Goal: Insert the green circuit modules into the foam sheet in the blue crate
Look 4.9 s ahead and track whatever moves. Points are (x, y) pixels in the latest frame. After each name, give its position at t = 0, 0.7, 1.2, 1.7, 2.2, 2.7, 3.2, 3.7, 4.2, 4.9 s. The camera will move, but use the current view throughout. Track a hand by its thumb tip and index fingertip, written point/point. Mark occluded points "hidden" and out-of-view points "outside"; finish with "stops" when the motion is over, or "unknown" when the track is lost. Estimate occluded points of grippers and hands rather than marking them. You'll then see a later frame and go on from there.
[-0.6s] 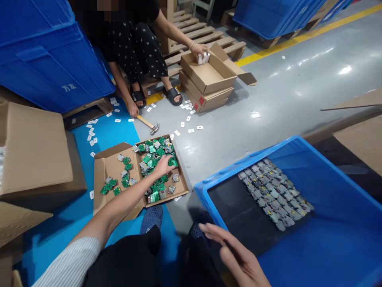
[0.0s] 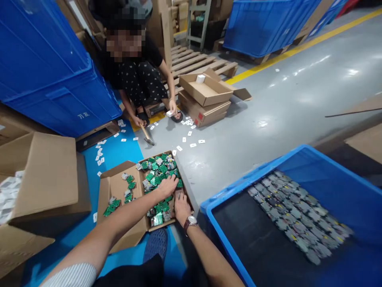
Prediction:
green circuit module: hidden hidden (249, 212) (248, 207) (248, 204) (246, 195) stops
green circuit module: hidden hidden hidden hidden hidden hidden (254, 218) (253, 215) (254, 207) (253, 202)
green circuit module: hidden (177, 185) (234, 199) (238, 225) (239, 225) (241, 219) (241, 219) (240, 224) (243, 220) (243, 219)
left hand: (173, 188)/(178, 181) (183, 178)/(183, 172) (248, 207)/(244, 191) (237, 228)/(245, 217) (237, 231)/(243, 218) (238, 228)/(244, 210) (239, 226)/(243, 223) (240, 226)/(241, 226) stops

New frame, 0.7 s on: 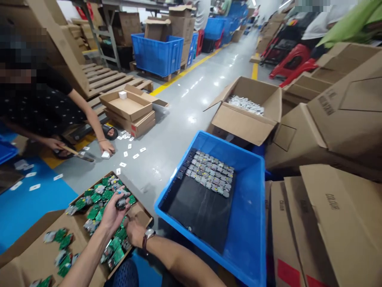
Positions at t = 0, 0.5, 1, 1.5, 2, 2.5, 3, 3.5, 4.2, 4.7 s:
green circuit module: hidden (184, 190) (187, 187) (189, 185) (186, 179) stops
green circuit module: hidden hidden hidden hidden hidden (194, 192) (193, 191) (192, 185) (191, 182) (191, 182)
green circuit module: (121, 203) (165, 187) (180, 205) (181, 205) (181, 199) (181, 199) (181, 203) (182, 199) stops
left hand: (125, 193)/(125, 187) (173, 187)/(170, 177) (180, 208)/(183, 196) (181, 210)/(183, 197) (181, 208)/(182, 191) (180, 205)/(183, 202) (181, 205)/(182, 204) stops

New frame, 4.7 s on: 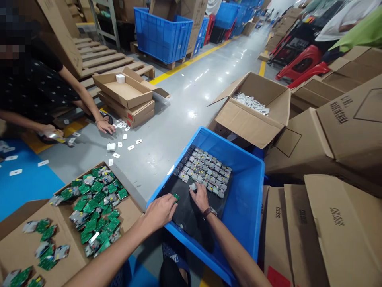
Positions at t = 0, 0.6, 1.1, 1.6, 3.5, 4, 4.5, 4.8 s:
green circuit module: (176, 197) (177, 198) (199, 194) (195, 187) hidden (196, 187) stops
left hand: (175, 203)/(176, 204) (175, 203)/(176, 204) (175, 203)/(176, 204) (175, 202)/(176, 203) (98, 239)/(97, 219) (108, 233)/(110, 218) (111, 234)/(113, 220) (105, 246)/(111, 228)
right hand: (191, 187)/(193, 181) (176, 202)/(176, 194) (199, 199)/(196, 191) (197, 191)/(197, 182) (139, 227)/(134, 217) (140, 225)/(133, 216) stops

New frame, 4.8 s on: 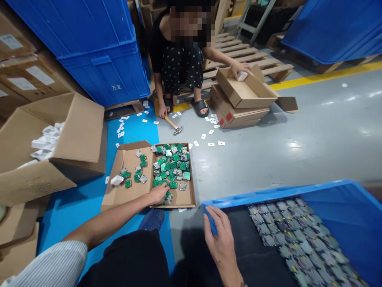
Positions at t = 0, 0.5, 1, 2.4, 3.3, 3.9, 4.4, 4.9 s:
green circuit module: hidden (173, 185) (275, 247) (285, 263) outside (289, 271) stops
green circuit module: hidden hidden (276, 257) (266, 269) (263, 266) (263, 266) (267, 269) outside
left hand: (162, 199)/(169, 192) (180, 190)/(180, 182) (251, 254)/(283, 248) (242, 247)/(241, 240) stops
right hand: (207, 217)/(205, 207) (207, 215)/(209, 203) (260, 242)/(255, 232) (274, 256)/(278, 250) (291, 277)/(290, 271) (280, 265)/(286, 267) (261, 263)/(271, 266) (295, 283)/(291, 281)

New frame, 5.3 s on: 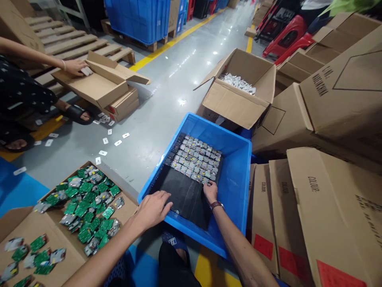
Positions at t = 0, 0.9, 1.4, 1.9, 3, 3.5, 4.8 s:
green circuit module: hidden hidden hidden hidden (95, 202) (105, 203) (190, 193)
left hand: (171, 202)/(171, 196) (91, 209)/(80, 199) (99, 201)/(90, 195) (102, 206)/(92, 198) (100, 195)/(102, 198) (112, 206)/(109, 191) (168, 201)/(176, 191)
right hand: (205, 181)/(207, 180) (154, 217)/(151, 206) (154, 215)/(152, 208) (153, 214)/(151, 206) (152, 215)/(150, 206) (153, 215)/(150, 206) (182, 189)/(186, 190)

